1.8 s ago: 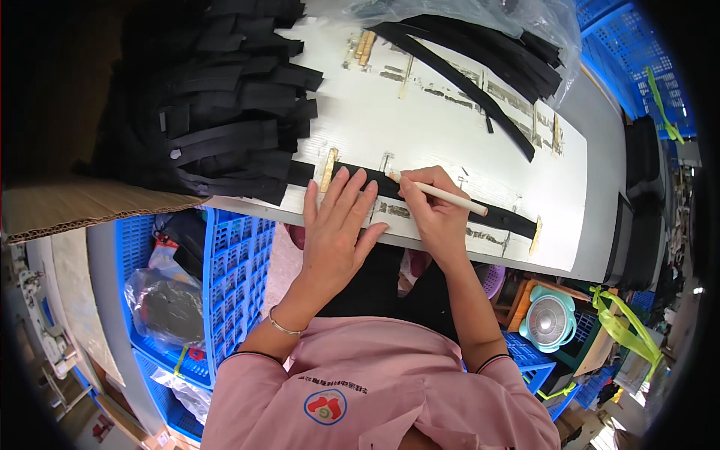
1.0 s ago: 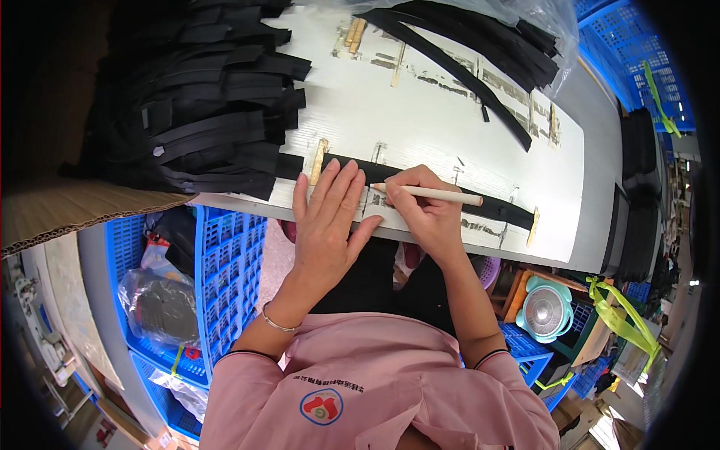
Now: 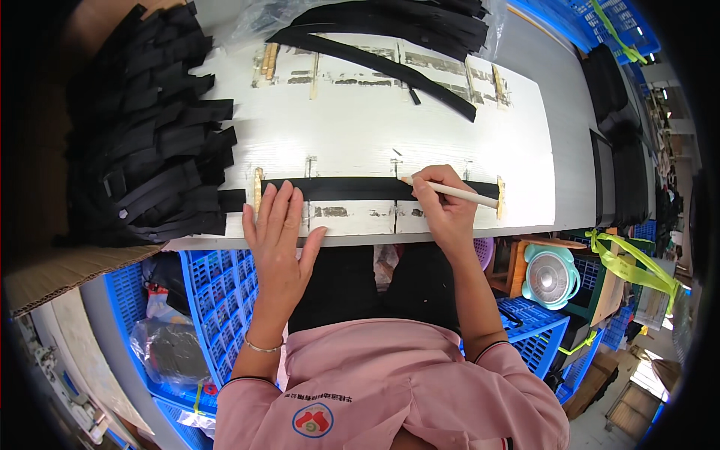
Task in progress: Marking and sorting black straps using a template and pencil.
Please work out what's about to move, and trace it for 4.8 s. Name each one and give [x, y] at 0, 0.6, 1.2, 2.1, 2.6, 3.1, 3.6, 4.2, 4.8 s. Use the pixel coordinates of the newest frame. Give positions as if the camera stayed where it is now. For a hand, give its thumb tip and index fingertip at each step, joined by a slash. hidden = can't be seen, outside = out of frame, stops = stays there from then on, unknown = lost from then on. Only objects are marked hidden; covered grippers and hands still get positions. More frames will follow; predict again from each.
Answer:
white pencil: [450, 191] [442, 195] [440, 197] [501, 190] [502, 194] [510, 197] [471, 166] [476, 157] [482, 162]
black strap: [382, 188] [382, 188] [382, 188] [382, 188] [382, 188] [382, 188] [382, 117] [396, 88] [403, 87]
left hand: [318, 231]/[298, 193] [381, 199]/[386, 187] [380, 196]/[383, 188] [449, 195]/[453, 185] [448, 194]/[452, 185] [458, 222]/[467, 211] [389, 445]/[390, 447] [174, 125]/[154, 119] [220, 151]/[200, 122]
right hand: [417, 180]/[415, 182] [409, 184]/[409, 184] [411, 195]/[412, 199] [476, 181]/[475, 183] [478, 191]/[474, 192] [488, 183]/[480, 185] [447, 156]/[463, 140] [456, 140]/[468, 124] [465, 147]/[476, 129]

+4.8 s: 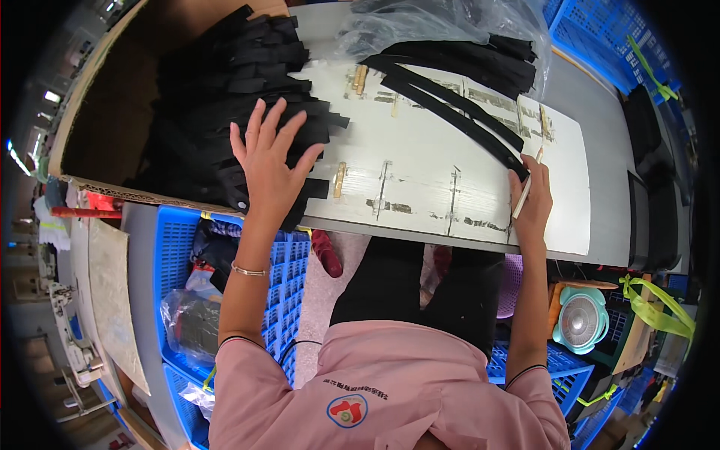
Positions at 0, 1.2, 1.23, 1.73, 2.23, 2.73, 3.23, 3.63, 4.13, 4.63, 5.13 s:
white pencil: [525, 188] [533, 250] [532, 250] [536, 253] [447, 199] [431, 190] [431, 188] [423, 188] [498, 202] [489, 203] [487, 207]
left hand: [313, 142]/[301, 114] [418, 227]/[407, 184] [411, 224]/[398, 181] [392, 231]/[370, 185] [393, 235]/[367, 184] [394, 232]/[369, 182] [395, 231]/[369, 183] [394, 228]/[369, 182] [391, 228]/[366, 182] [450, 247]/[441, 199] [447, 243]/[440, 200]
right hand: [512, 174]/[522, 158] [523, 237]/[527, 222] [524, 237]/[528, 223] [530, 235]/[532, 224] [414, 192]/[408, 188] [400, 178]/[398, 180] [398, 183]/[396, 186] [393, 190]/[391, 194] [471, 189]/[465, 192] [464, 191]/[460, 193] [462, 200]/[458, 206]

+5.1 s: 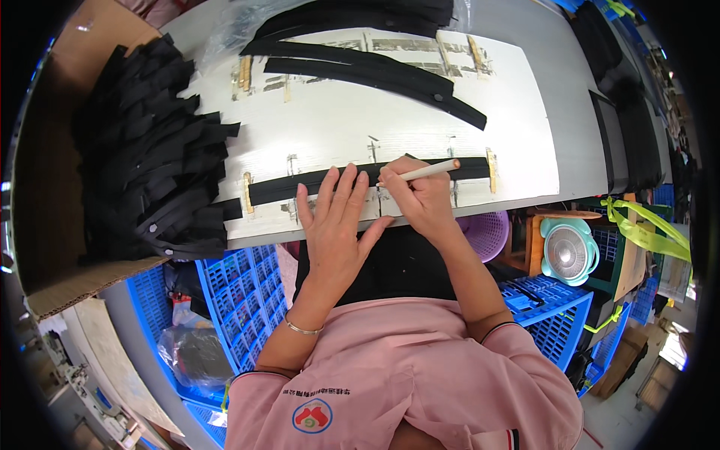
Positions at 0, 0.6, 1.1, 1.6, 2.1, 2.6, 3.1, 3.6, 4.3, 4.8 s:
white pencil: [421, 172] [503, 163] [485, 165] [488, 166] [512, 173] [512, 170] [507, 183] [473, 218] [483, 208] [351, 170]
black strap: [374, 175] [374, 175] [374, 175] [374, 175] [373, 165] [370, 113] stops
black strap: hidden hidden hidden hidden hidden hidden [294, 171] [360, 176] [372, 177] [372, 175]
left hand: [386, 221]/[363, 178] [394, 209]/[381, 170] [434, 176]/[438, 167] [435, 175]/[438, 165] [412, 182]/[408, 153] [254, 150]/[248, 122] [382, 164]/[385, 151] [376, 179]/[385, 159] [314, 217]/[293, 188] [320, 216]/[295, 188]
right hand: [387, 172]/[387, 179] [475, 152]/[463, 157] [458, 158]/[451, 159] [459, 164]/[453, 169] [486, 163]/[475, 171] [485, 156]/[475, 163] [479, 157]/[473, 146] [462, 196]/[472, 173] [471, 175]/[473, 155] [312, 172]/[309, 170]

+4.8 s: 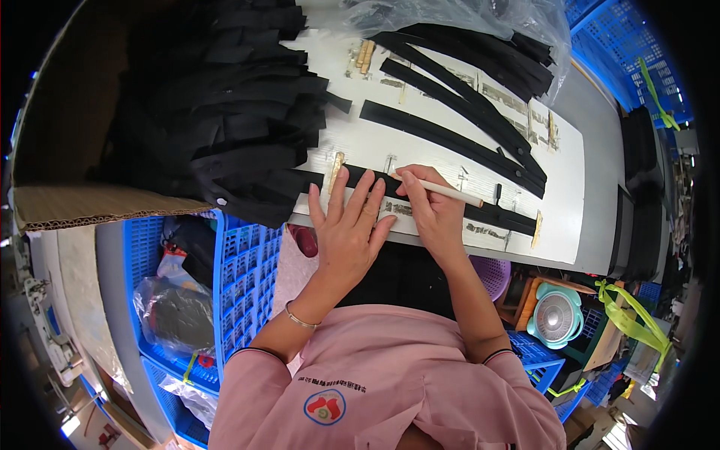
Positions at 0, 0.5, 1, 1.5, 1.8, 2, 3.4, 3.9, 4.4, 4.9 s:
white pencil: [441, 190] [436, 190] [429, 191] [500, 209] [497, 209] [495, 209] [539, 222] [536, 223] [548, 235] [550, 233]
black strap: [443, 199] [443, 199] [443, 199] [443, 199] [443, 199] [443, 199] [443, 199] [443, 199] [446, 190] [452, 143]
left hand: [389, 220]/[379, 185] [389, 221]/[375, 184] [386, 219]/[376, 184] [382, 219]/[374, 183] [440, 241]/[440, 203] [441, 240]/[443, 205] [492, 224]/[499, 213] [491, 219]/[499, 211] [486, 228]/[497, 199] [346, 126]/[361, 104]
right hand: [406, 177]/[399, 174] [403, 179]/[397, 177] [397, 191]/[392, 195] [480, 194]/[470, 197] [477, 194]/[466, 197] [476, 194]/[465, 195] [525, 208]/[512, 211] [521, 213]/[511, 215] [535, 220]/[522, 224] [538, 216]/[524, 218]

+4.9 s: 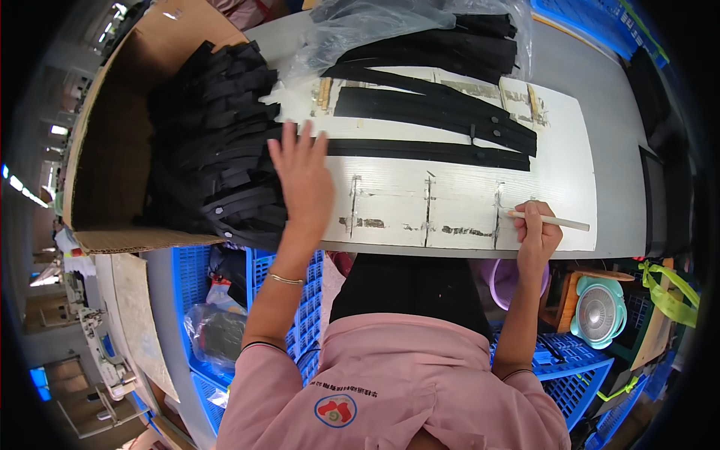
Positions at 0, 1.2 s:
white pencil: [549, 219] [490, 250]
left hand: [318, 160]/[326, 138] [429, 225]/[427, 192]
right hand: [531, 203]/[517, 209] [482, 237]/[497, 214]

